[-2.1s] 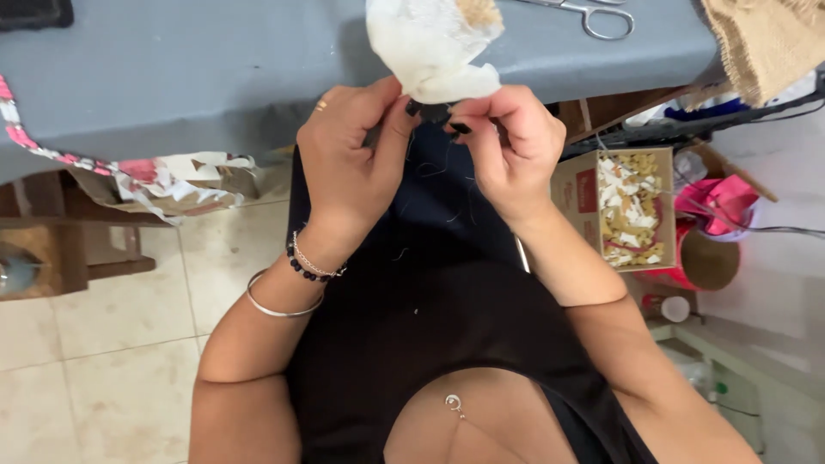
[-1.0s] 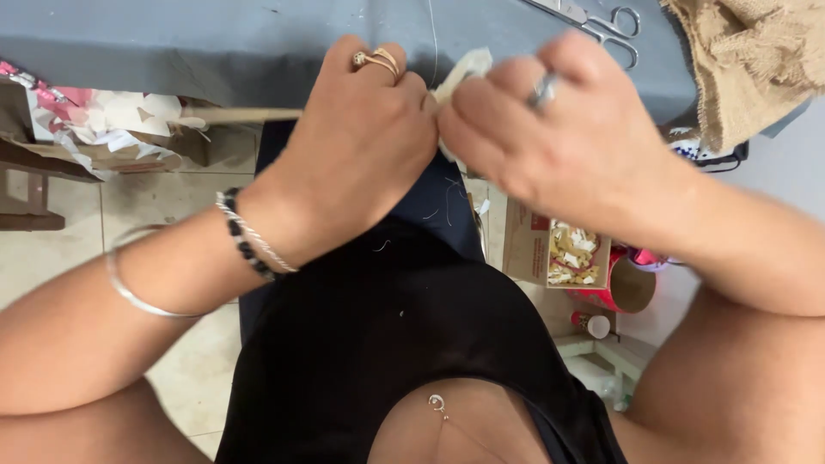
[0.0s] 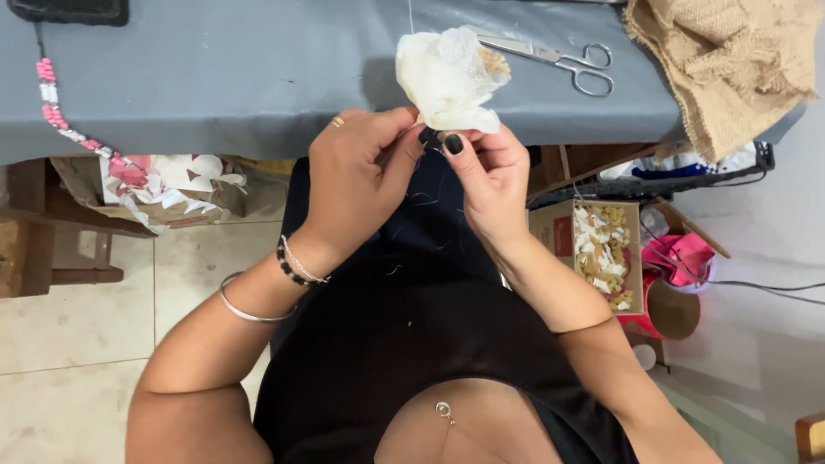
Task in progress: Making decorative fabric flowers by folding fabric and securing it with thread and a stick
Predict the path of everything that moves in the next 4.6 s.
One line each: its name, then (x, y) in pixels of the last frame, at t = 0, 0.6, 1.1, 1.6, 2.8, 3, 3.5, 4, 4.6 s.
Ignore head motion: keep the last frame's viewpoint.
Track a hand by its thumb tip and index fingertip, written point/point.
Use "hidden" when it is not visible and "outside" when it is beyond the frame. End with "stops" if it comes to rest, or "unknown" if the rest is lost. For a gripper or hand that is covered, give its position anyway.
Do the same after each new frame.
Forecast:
white fabric flower on a wooden stick: (447, 80) (432, 76) (423, 85) (433, 119) (410, 240) (403, 238) (400, 244) (403, 201) (404, 199)
left hand: (421, 130)/(418, 132) (419, 135)/(421, 127) (423, 142)/(430, 131) (420, 159)/(427, 147) (392, 232)/(398, 218) (394, 231)/(395, 213) (389, 236)/(395, 222) (390, 219)/(385, 207) (388, 226)/(386, 211)
right hand: (450, 137)/(454, 138) (412, 246)/(404, 233) (444, 145)/(451, 121) (451, 154)/(452, 147) (402, 260)/(424, 182) (386, 271)/(407, 193) (401, 257)/(401, 209) (386, 254)/(404, 226) (418, 228)/(427, 210)

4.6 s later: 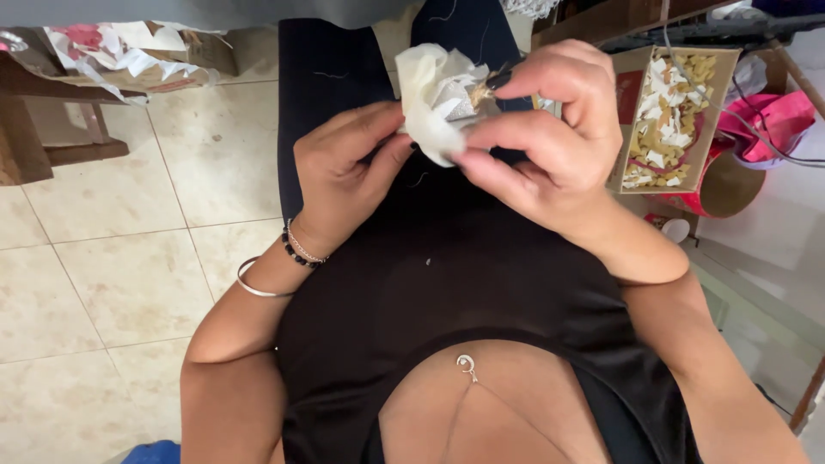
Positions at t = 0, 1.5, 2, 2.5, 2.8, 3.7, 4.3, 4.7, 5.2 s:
white fabric flower on a wooden stick: (438, 98) (444, 136) (418, 122) (398, 162) (402, 164) (423, 192) (445, 177) (408, 157) (422, 155)
left hand: (413, 134)/(410, 112) (426, 154)/(422, 128) (408, 156)/(408, 130) (394, 171)/(387, 142) (399, 175)/(394, 141) (415, 164)/(421, 144) (418, 150)/(421, 133) (402, 151)/(400, 125) (411, 148)/(401, 120)
right hand: (460, 159)/(475, 124) (447, 133)/(435, 103) (459, 199)/(501, 83) (438, 184)/(460, 138) (456, 226)/(476, 159) (455, 155)/(454, 147) (478, 124)/(443, 121) (471, 151)/(454, 102) (448, 130)/(438, 96)

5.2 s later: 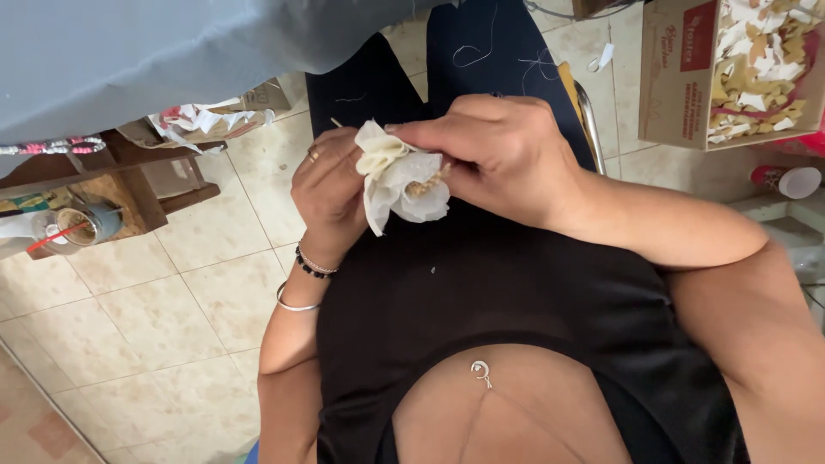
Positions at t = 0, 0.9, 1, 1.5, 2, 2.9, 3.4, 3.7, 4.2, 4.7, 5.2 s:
white fabric flower on a wooden stick: (401, 178) (374, 135) (376, 126) (290, 96) (339, 90) (306, 77) (313, 61) (327, 51) (312, 14) (341, 9) (336, 3)
left hand: (393, 172)/(383, 146) (393, 160)/(376, 174) (389, 159)/(375, 166) (352, 152)/(367, 105) (396, 137)/(385, 103) (350, 138)/(370, 86) (354, 136)/(381, 109) (351, 114)/(367, 97) (350, 111)/(370, 143) (355, 104)/(373, 159) (364, 134)/(381, 154)
right hand: (417, 152)/(395, 125) (406, 181)/(425, 143) (413, 184)/(437, 146) (413, 135)/(419, 122) (398, 127)/(404, 101) (396, 152)/(389, 142) (395, 151)/(383, 148) (391, 140)/(378, 153) (383, 117)/(374, 139) (385, 119)/(380, 147) (413, 119)/(385, 139)

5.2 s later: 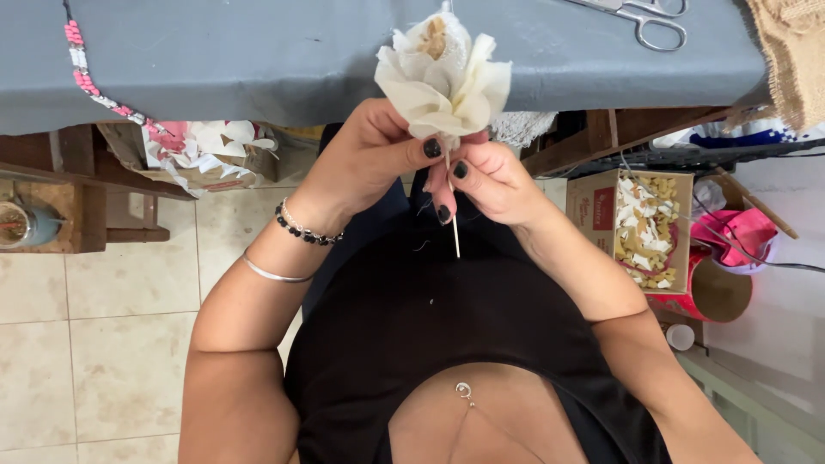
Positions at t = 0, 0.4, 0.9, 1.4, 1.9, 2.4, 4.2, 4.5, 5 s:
white fabric flower on a wooden stick: (442, 80) (413, 62) (262, 94) (372, 32) (319, 12) (258, 43) (256, 133) (298, 141) (496, 69)
thin white thread: hidden hidden hidden (541, 39) (545, 39) (456, 45) stops
left hand: (450, 145)/(451, 163) (434, 132)/(435, 140) (316, 146)/(311, 149) (348, 84)/(356, 94) (342, 91)/(347, 104) (286, 125)/(287, 111) (275, 177)/(267, 166) (296, 175)/(299, 187) (450, 120)/(458, 123)
right hand: (452, 167)/(426, 178) (440, 166)/(420, 177) outside (548, 82)/(543, 73) (619, 146)/(595, 141) (510, 99)/(535, 93) outside outside (596, 133)/(581, 92)

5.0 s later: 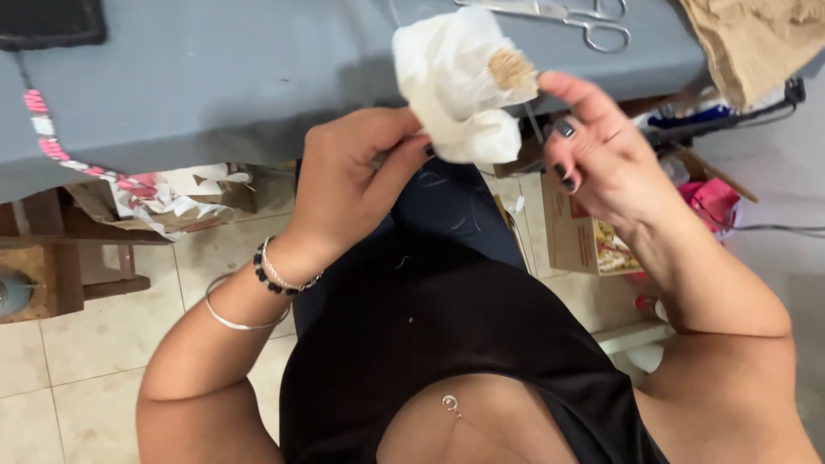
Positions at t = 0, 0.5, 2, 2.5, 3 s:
white fabric flower on a wooden stick: (462, 85) (571, 85) outside (523, 13) outside
thin white thread: (534, 122) (543, 150) (516, 54) hidden hidden
left hand: (425, 137)/(433, 139) (516, 109)/(488, 135) outside/(396, 16) (395, 24)/(427, 55) outside
right hand: (561, 132)/(541, 94) (558, 173)/(563, 190) (548, 110)/(580, 115) unknown

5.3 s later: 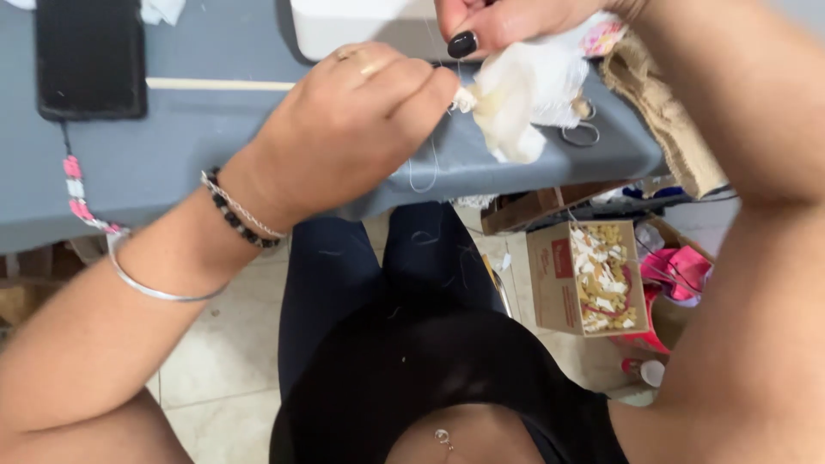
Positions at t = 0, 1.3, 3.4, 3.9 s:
white fabric flower on a wooden stick: (521, 95) (420, 14) (466, 154) (442, 180)
thin white thread: (459, 71) hidden (404, 122) (404, 122)
left hand: (431, 83)/(436, 84) (360, 60)/(371, 36) (383, 161)/(380, 199) (403, 186)/(409, 209)
right hand: (456, 46)/(460, 52) (424, 51)/(418, 22) (530, 123)/(494, 83) (436, 192)/(428, 160)

